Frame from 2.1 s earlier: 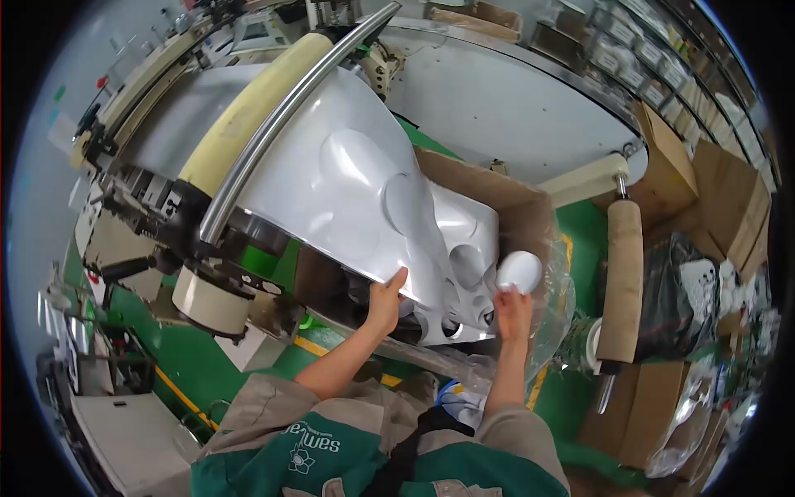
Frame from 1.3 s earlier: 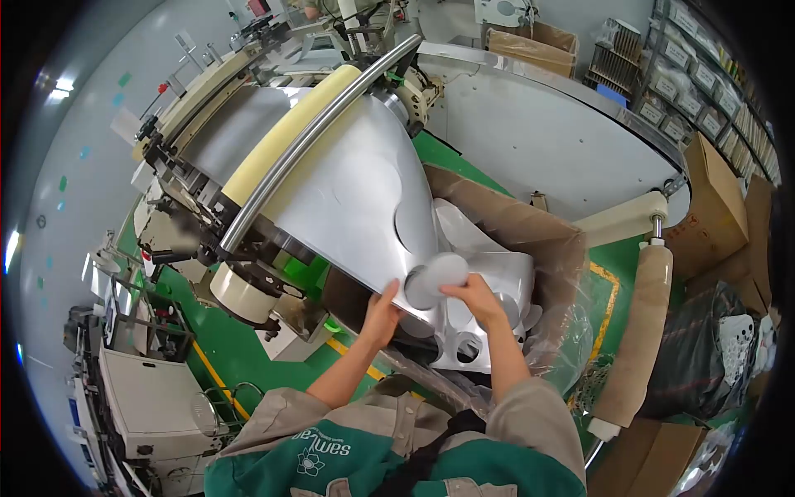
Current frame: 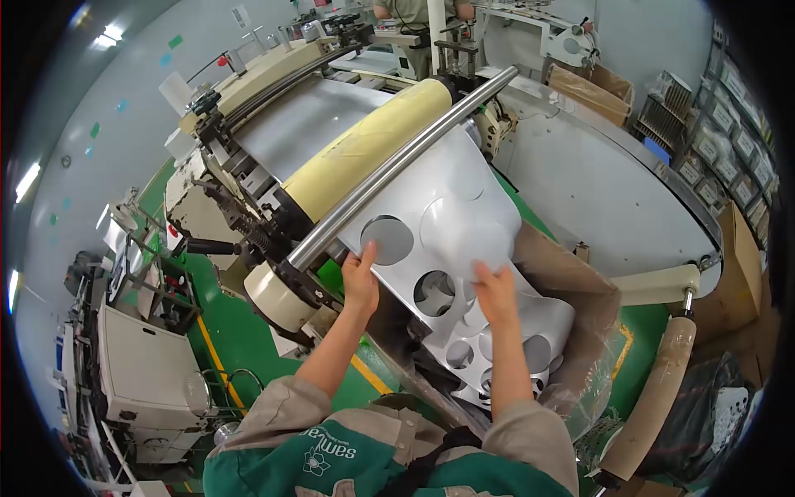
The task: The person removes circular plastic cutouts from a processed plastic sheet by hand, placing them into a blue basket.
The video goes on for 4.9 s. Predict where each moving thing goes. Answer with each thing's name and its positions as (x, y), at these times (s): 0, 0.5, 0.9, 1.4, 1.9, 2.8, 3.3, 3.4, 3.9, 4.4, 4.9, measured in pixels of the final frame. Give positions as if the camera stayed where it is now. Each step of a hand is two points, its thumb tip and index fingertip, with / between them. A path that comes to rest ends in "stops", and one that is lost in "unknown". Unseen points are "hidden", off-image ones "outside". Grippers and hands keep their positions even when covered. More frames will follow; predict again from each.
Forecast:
silver plastic sheet with circular holes: (435, 236) (425, 232) (425, 187) (422, 237) (430, 231) (405, 246) (399, 267) (384, 263) (378, 219) (401, 219) (411, 242)
stack of round plastic cutouts: (478, 251) (478, 239) (434, 227) (464, 262) (488, 245) (501, 226) (420, 234) (451, 227) (408, 200) (440, 225) (477, 256)
left hand: (369, 243)/(375, 238) (356, 239)/(361, 229) (357, 244)/(371, 234) (361, 240)/(374, 242) (352, 240)/(365, 232) (342, 226)/(352, 233) (376, 251)/(389, 252) (336, 232)/(356, 230) (363, 226)/(376, 220) (379, 234)/(395, 232) (360, 232)/(373, 231)
right hand: (481, 262)/(477, 249) (480, 244)/(474, 233) (437, 237)/(433, 226) (468, 272)/(467, 250) (486, 249)/(477, 240) (509, 229)/(501, 217) (419, 242)/(415, 236) (451, 238)/(442, 233) (409, 208)/(415, 201) (474, 236)/(470, 234) (475, 266)/(479, 247)

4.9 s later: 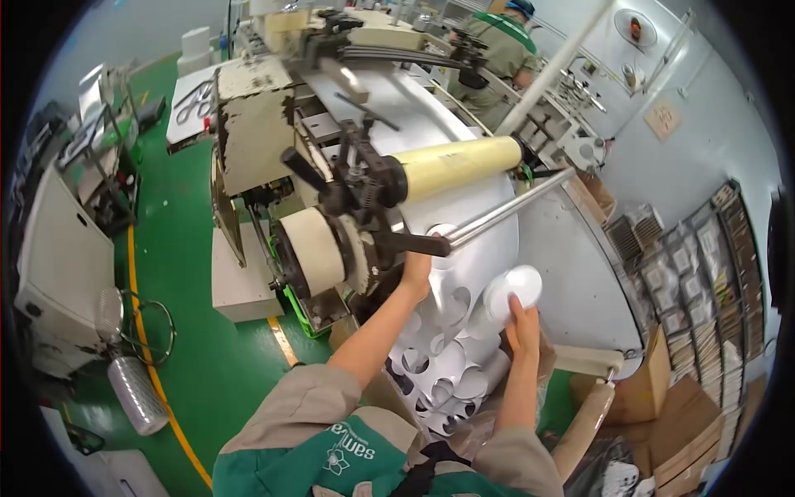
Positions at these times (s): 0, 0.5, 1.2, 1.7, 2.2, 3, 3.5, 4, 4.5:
silver plastic sheet with circular holes: (472, 261) (475, 253) (473, 262) (455, 271) (468, 245) (481, 242) (468, 238) (486, 239) (483, 224)
stack of round plastic cutouts: (514, 291) (520, 268) (504, 297) (506, 296) (508, 294) (555, 278) (500, 310) (490, 280) (461, 252)
left hand: (433, 234)/(438, 237) (417, 235)/(427, 231) (401, 235)/(410, 231) (424, 272)/(425, 261) (436, 260)/(436, 263) (437, 246)/(438, 242) (443, 274)/(440, 270) (441, 252)/(443, 256) (430, 250)/(436, 251)
right hand: (514, 297)/(514, 285) (518, 270)/(510, 259) (508, 301)/(498, 297) (396, 362)/(398, 362) (508, 300)/(502, 296) (557, 284)/(560, 278) (504, 312)/(497, 306) (493, 284)/(490, 274) (469, 254)/(463, 245)

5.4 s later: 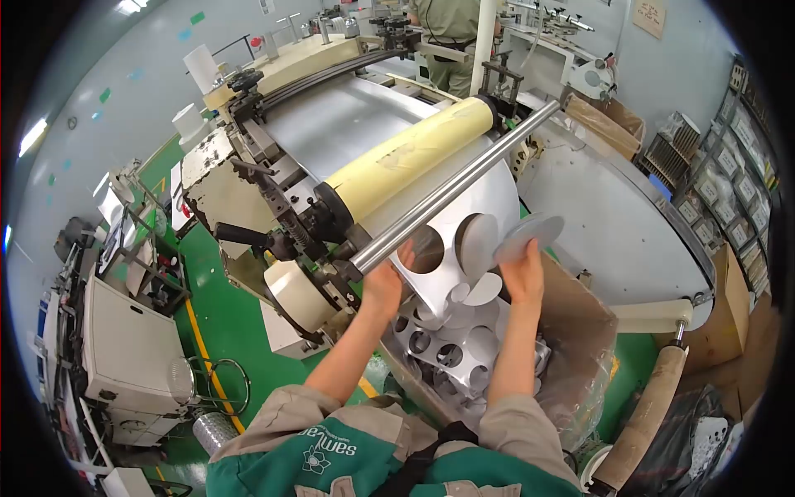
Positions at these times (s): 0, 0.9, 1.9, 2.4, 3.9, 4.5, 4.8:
silver plastic sheet with circular holes: (453, 230) (468, 220) (463, 223) (469, 219) (464, 206) (447, 223) (462, 211)
stack of round plastic cutouts: (529, 237) (504, 253) (479, 253) (439, 257) (434, 236) (488, 228) (437, 243)
left hand: (381, 245)/(397, 234) (381, 235)/(402, 230) (404, 264)/(416, 256) (410, 266)/(424, 259) (393, 235)/(414, 225) (380, 239)/(406, 234) (383, 243)/(401, 236)
right hand: (525, 241)/(516, 229) (504, 256)/(493, 249) (481, 257)/(481, 253) (443, 261)/(441, 249) (438, 234)/(445, 219) (493, 228)/(490, 216) (440, 242)/(443, 226)

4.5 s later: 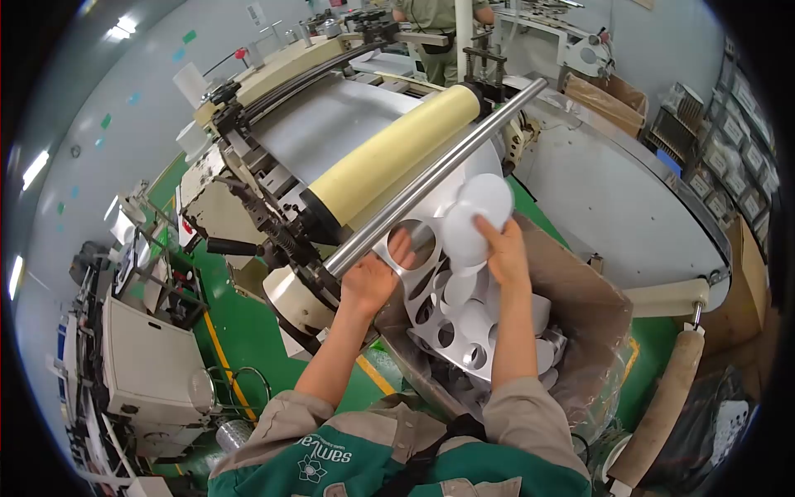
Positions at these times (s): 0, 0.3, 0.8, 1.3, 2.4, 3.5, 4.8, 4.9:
silver plastic sheet with circular holes: (435, 217) (450, 203) (446, 225) (463, 209) (454, 237) (448, 233) (443, 203) (442, 221)
stack of round plastic cutouts: (477, 219) (423, 239) (517, 256) (424, 249) (516, 238) (509, 227) (443, 244) (482, 238)
left hand: (366, 239)/(394, 232) (371, 243)/(390, 234) (357, 240)/(381, 229) (389, 257)/(404, 248) (375, 251)/(392, 241) (361, 239)/(375, 226) (396, 259)/(413, 251) (378, 248)/(393, 238)
right hand: (481, 219)/(478, 206) (425, 238)/(430, 221) (518, 257)/(508, 246) (427, 249)/(435, 235) (518, 239)/(506, 231) (516, 228)/(507, 214) (450, 243)/(444, 235) (489, 239)/(478, 230)

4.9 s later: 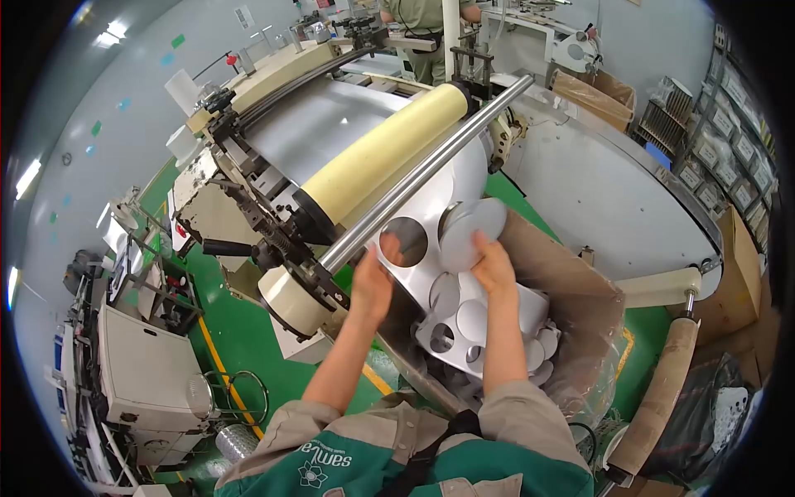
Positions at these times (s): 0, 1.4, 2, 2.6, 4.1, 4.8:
silver plastic sheet with circular holes: (432, 217) (448, 215) (448, 247) (451, 242) (457, 208) (433, 231)
stack of round plastic cutouts: (472, 232) outside hidden hidden hidden hidden
stack of round plastic cutouts: hidden hidden hidden (515, 271) (406, 231) (416, 203)
left hand: (370, 245)/(385, 235) (372, 210)/(370, 194) (402, 258)/(405, 247) (394, 246)/(398, 241) (382, 250)/(392, 236) (357, 228)/(376, 213)
right hand: (479, 234)/(468, 225) outside (501, 428)/(504, 421) (521, 266)/(516, 256) (409, 236)/(410, 211) (417, 208)/(418, 195)

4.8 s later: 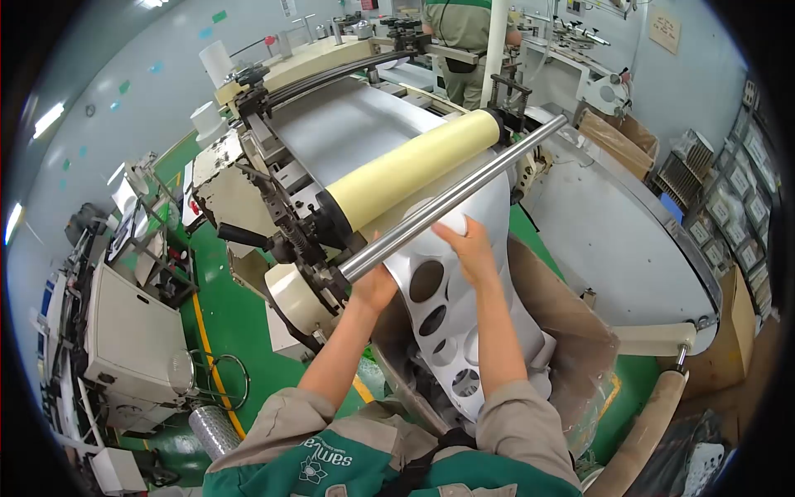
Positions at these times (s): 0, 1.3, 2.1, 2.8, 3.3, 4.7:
silver plastic sheet with circular holes: (450, 255) (446, 239) (473, 228) (464, 231) (449, 250) (464, 237)
stack of round plastic cutouts: (437, 224) (476, 259) (449, 256) (422, 256) (472, 225) (437, 254)
left hand: (376, 239)/(397, 227) (388, 264)/(404, 257) (398, 266)/(417, 257) (396, 266)/(413, 258) (364, 235)/(385, 227) (398, 266)/(411, 255)
right hand: (438, 230)/(440, 217) (483, 257)/(478, 248) (452, 253)/(452, 244) (419, 250)/(418, 241) (477, 224)/(473, 215) (440, 252)/(445, 241)

